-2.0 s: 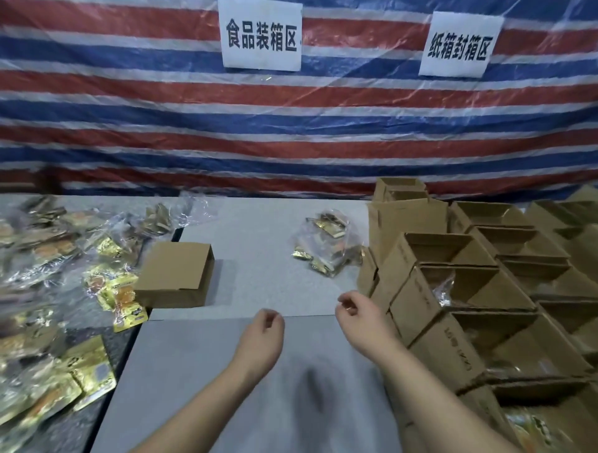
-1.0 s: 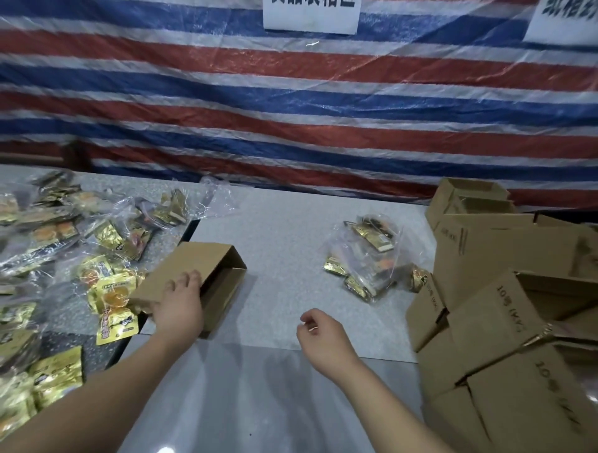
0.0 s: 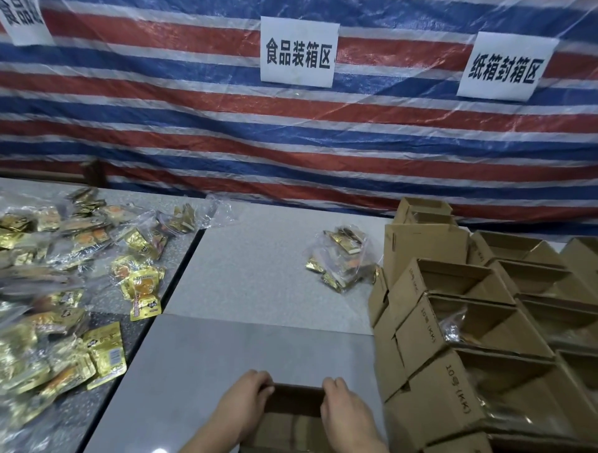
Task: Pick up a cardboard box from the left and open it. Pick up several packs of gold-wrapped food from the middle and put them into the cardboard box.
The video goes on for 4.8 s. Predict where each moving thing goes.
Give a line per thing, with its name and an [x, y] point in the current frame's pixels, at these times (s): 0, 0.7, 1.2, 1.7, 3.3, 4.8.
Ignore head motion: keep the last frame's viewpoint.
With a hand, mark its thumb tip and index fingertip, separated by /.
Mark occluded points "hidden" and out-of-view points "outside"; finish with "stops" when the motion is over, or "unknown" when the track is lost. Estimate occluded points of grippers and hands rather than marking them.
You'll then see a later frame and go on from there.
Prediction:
small cardboard box: [292, 422] [290, 444] [294, 402] hidden hidden [304, 433]
clear bag of gold food packs: [336, 275] [336, 275] [336, 275] [346, 277] [352, 326] [279, 434]
left hand: [273, 380]/[274, 383] [280, 395]/[272, 382] [330, 293]/[321, 286] [336, 279]/[327, 281] [311, 327]/[309, 336] [259, 393]/[264, 409]
right hand: [320, 393]/[319, 389] [311, 400]/[317, 397] [356, 321]/[349, 335] [353, 324]/[346, 331] [375, 308]/[340, 286] outside/[278, 444]

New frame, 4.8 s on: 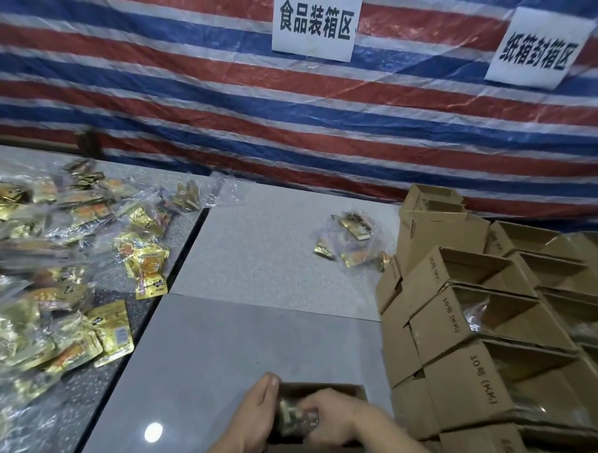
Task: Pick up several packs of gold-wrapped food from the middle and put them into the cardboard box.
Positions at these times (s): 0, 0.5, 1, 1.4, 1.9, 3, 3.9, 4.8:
small cardboard box: [318, 417] [314, 419] [310, 421] [306, 423] [292, 393] hidden hidden [317, 428]
clear bag of gold food packs: [297, 419] [302, 423] [308, 427] [312, 429] stops
narrow clear bag of gold food packs: [326, 246] [326, 246] [326, 246] [326, 246] [326, 246] [329, 249] [335, 244] [377, 370]

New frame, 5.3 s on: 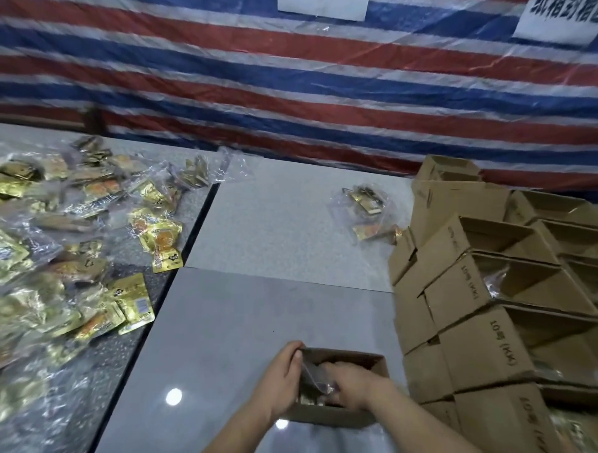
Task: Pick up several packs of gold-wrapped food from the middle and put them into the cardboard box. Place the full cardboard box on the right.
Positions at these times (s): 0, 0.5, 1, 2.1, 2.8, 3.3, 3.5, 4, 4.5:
small cardboard box: [335, 388] [338, 391] [339, 391] [337, 418] outside outside outside outside outside
narrow clear bag of gold food packs: [317, 379] [315, 389] [316, 392] hidden hidden hidden hidden hidden hidden
left hand: [298, 350]/[303, 344] [300, 354]/[307, 347] [300, 353]/[307, 348] [307, 386]/[315, 381] outside outside outside outside outside
right hand: [323, 398]/[319, 380] [326, 400]/[336, 407] [326, 383]/[328, 401] [415, 416]/[409, 421] outside outside outside outside outside

